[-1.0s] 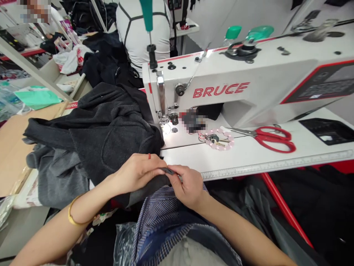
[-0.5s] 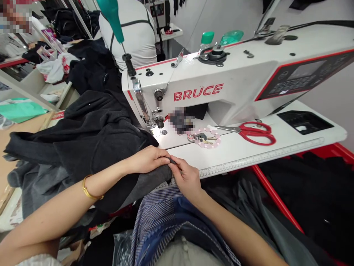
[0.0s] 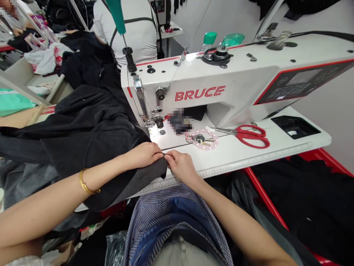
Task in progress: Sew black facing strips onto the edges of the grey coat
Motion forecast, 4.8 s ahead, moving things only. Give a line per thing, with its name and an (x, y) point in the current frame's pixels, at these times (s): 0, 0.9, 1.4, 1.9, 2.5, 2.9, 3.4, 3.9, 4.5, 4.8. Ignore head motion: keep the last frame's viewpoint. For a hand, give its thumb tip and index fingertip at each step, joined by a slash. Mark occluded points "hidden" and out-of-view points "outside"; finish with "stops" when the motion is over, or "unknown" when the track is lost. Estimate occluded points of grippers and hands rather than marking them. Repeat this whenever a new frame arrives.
dark grey coat with black facing: (86, 142) (94, 136) (100, 133) (94, 133) (90, 135) (90, 133) (92, 130) (91, 128) (90, 131) (88, 132)
left hand: (163, 154)/(161, 158) (150, 145)/(151, 149) (155, 141)/(145, 145) unknown
right hand: (167, 155)/(165, 157) (152, 148)/(154, 149) unknown

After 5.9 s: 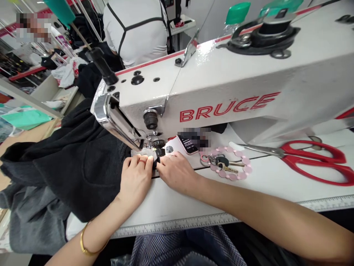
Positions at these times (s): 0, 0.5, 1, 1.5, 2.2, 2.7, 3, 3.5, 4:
dark grey coat with black facing: (80, 161) (78, 158) (80, 158) (81, 155) (84, 151) (80, 155) (77, 154) (82, 148) (84, 148)
left hand: (149, 165)/(151, 158) (153, 156)/(150, 160) (153, 166)/(155, 161) (151, 161)/(153, 163) (151, 163)/(151, 166) (153, 162)/(152, 166) (148, 168)/(154, 161) (148, 163)/(153, 160) (147, 159)/(154, 156)
right hand: (161, 168)/(162, 171) (161, 169)/(160, 170) (161, 171)/(165, 177) (161, 167)/(164, 172) (164, 167)/(164, 170) (163, 167)/(161, 167) (161, 169)/(161, 168) (159, 167)/(160, 166) (159, 163)/(160, 163)

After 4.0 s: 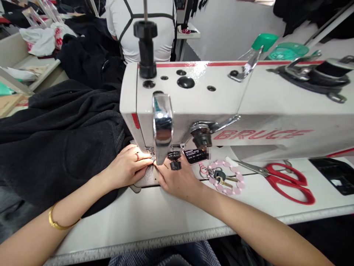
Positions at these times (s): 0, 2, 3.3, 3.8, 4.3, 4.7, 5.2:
dark grey coat with black facing: (69, 144) (40, 187) (28, 194) (23, 202) (67, 198) (66, 199) (32, 231)
left hand: (147, 166)/(154, 163) (142, 215)/(156, 197) (148, 233)/(145, 228) (164, 244)/(152, 238) outside outside outside
right hand: (159, 171)/(160, 171) (115, 237)/(122, 225) (191, 261)/outside (147, 245)/(151, 246) outside outside outside

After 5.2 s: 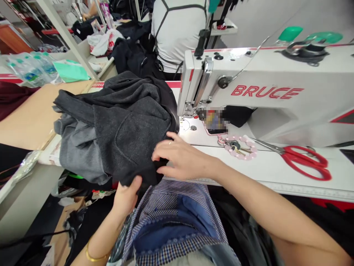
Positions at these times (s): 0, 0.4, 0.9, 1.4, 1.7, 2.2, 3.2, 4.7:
dark grey coat with black facing: (132, 129) (127, 123) (125, 125) (128, 126) (126, 123) (127, 126) (130, 135) (127, 140)
left hand: (140, 174)/(143, 167) (145, 166)/(143, 152) (151, 162)/(154, 158) (159, 161)/(155, 162) (160, 158)/(158, 160) (158, 167)/(147, 172) (167, 200)/(172, 196) (163, 210)/(171, 202)
right hand: (159, 168)/(155, 162) (151, 159)/(149, 159) (154, 156)/(152, 161) (154, 156)/(157, 158) (158, 152)/(160, 156) (156, 161)/(162, 162) (182, 187)/(177, 188) (177, 198)/(164, 197)

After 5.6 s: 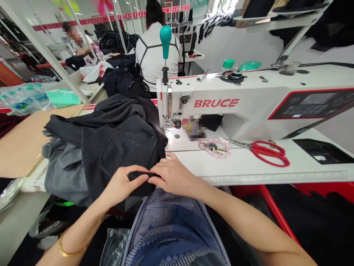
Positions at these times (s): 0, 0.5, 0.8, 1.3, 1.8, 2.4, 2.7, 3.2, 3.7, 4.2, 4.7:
left hand: (148, 176)/(149, 173) (152, 180)/(152, 173) (147, 173)/(150, 171) (147, 180)/(149, 184) (146, 180)/(147, 185) (143, 177)/(150, 176) (148, 188)/(150, 179) (147, 183)/(148, 182) (143, 173)/(150, 177) (148, 181)/(152, 179) (148, 179)/(155, 175)
right hand: (150, 179)/(153, 178) (153, 183)/(159, 182) (153, 182)/(158, 182) (153, 188)/(158, 187) (150, 186)/(155, 186) (151, 178)/(154, 180) (152, 178)/(153, 181) (149, 188)/(152, 182) (152, 184)/(150, 183) (152, 183)/(152, 184) (154, 178)/(155, 185)

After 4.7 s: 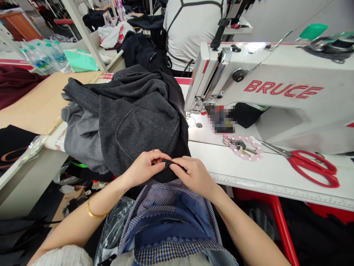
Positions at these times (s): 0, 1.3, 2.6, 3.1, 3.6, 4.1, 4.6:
left hand: (165, 164)/(172, 161) (165, 170)/(174, 152) (169, 167)/(175, 167) (166, 202)/(175, 205) (169, 206)/(177, 211) (161, 182)/(164, 180) (164, 181)/(166, 178)
right hand: (172, 165)/(171, 172) (179, 158)/(178, 167) (173, 169)/(175, 178) (184, 180)/(177, 178) (190, 191)/(184, 181) (166, 183)/(165, 184) (168, 181)/(167, 182)

